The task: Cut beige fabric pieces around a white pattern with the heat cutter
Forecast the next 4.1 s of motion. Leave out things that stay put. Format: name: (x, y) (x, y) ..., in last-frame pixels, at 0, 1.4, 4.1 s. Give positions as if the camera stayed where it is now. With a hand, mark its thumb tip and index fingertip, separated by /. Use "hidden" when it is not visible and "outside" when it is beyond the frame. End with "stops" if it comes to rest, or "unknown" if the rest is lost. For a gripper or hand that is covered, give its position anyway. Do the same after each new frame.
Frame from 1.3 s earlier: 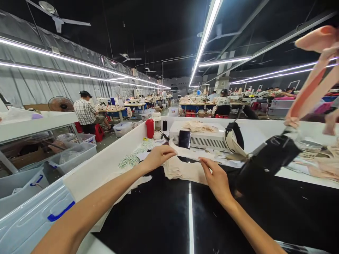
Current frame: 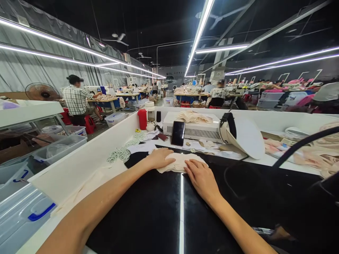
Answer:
left hand: (175, 159)/(174, 152) (125, 152)/(123, 154) (178, 227)/(169, 228)
right hand: (187, 167)/(184, 162) (184, 168)/(183, 162) outside

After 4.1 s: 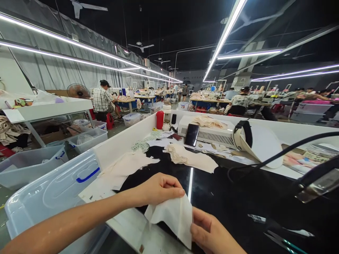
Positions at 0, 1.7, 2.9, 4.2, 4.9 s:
black heat cutter: (315, 185) hidden (281, 182) stops
beige fabric piece: (172, 215) (177, 222) (185, 232) stops
left hand: (188, 197)/(180, 201) (207, 241)/(203, 241) (218, 241)/(217, 238) (211, 236)/(214, 235) (210, 230)/(213, 232)

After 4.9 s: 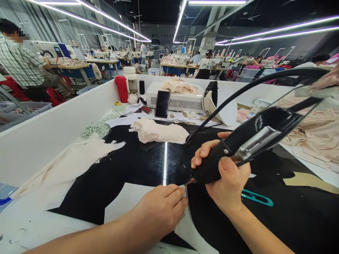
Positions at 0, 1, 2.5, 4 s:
black heat cutter: (246, 145) (243, 146) (302, 178) (304, 180)
beige fabric piece: (157, 210) (157, 211) (143, 195) (143, 195)
left hand: (182, 201)/(185, 199) (181, 203)/(184, 200) (190, 226)/(187, 210) (190, 224)/(186, 210)
right hand: (218, 154)/(219, 137) (213, 152)/(216, 138) (265, 192)/(256, 160) (265, 193)/(258, 161)

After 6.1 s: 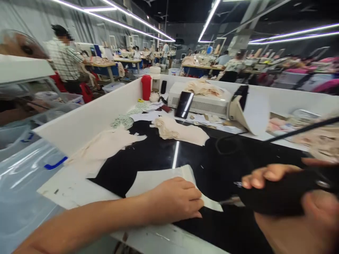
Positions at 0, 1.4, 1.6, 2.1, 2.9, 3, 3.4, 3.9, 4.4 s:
black heat cutter: (294, 192) (336, 182) outside outside (328, 165) (328, 164) (302, 164) (277, 155) (273, 152)
beige fabric piece: (167, 185) (162, 184) (163, 184) (163, 184) (181, 190) (182, 190) (177, 196) (171, 195) (170, 195)
left hand: (205, 220)/(196, 206) (199, 215)/(197, 207) (200, 215)/(197, 206) (199, 217)/(197, 206) (186, 187)/(187, 191) (185, 189)/(185, 194) (190, 185)/(190, 186) (190, 194)/(192, 184) (188, 193)/(192, 184)
right hand: (292, 182)/(306, 166) (283, 176)/(291, 163) (293, 188)/(294, 168) (297, 194)/(299, 170) (285, 160)/(290, 156) (283, 157)/(283, 157) (262, 159)/(264, 154) (241, 154)/(245, 153) (241, 150)/(243, 152)

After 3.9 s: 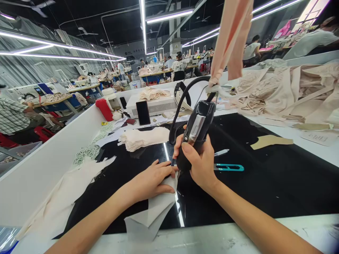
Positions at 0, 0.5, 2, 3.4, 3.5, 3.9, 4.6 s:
black heat cutter: (197, 133) (193, 132) (193, 144) (198, 141) (198, 143) (212, 147) (186, 131)
beige fabric piece: (159, 203) (158, 203) (157, 206) (161, 199) (162, 198) (163, 198) (166, 201)
left hand: (175, 192)/(173, 181) (173, 192)/(173, 181) (172, 195)/(181, 176) (153, 187)/(165, 186) (156, 182)/(166, 180) (158, 185)/(165, 182) (163, 187)/(169, 184)
right hand: (177, 142)/(184, 139) (173, 140)/(182, 139) (174, 155)/(176, 148) (177, 152)/(183, 146) (177, 154)/(182, 146) (189, 162)/(193, 145) (170, 138)/(179, 128)

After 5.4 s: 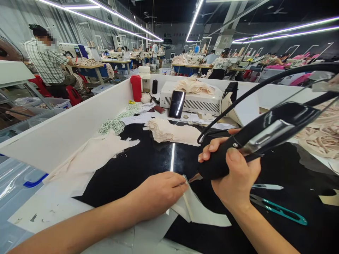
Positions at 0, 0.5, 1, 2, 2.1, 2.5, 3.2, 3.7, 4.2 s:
black heat cutter: (255, 140) (260, 144) (279, 152) (279, 160) (279, 161) (313, 168) outside (334, 184) (325, 179)
beige fabric piece: (179, 206) (179, 205) (179, 205) (179, 205) (179, 205) (179, 205) (168, 195) stops
left hand: (181, 190)/(187, 189) (180, 189)/(186, 189) (184, 195)/(187, 196) (179, 198)/(189, 198) (178, 199)/(188, 198) (178, 198)/(187, 198) (190, 213)/(193, 212) (194, 214)/(198, 212) (191, 212)/(196, 210)
right hand: (223, 144)/(230, 135) (226, 149)/(231, 139) (246, 157)/(246, 143) (246, 163)/(245, 147) (243, 165)/(244, 147) (263, 170)/(262, 151) (284, 198)/(275, 167) (278, 190)/(270, 162) (269, 181)/(266, 159)

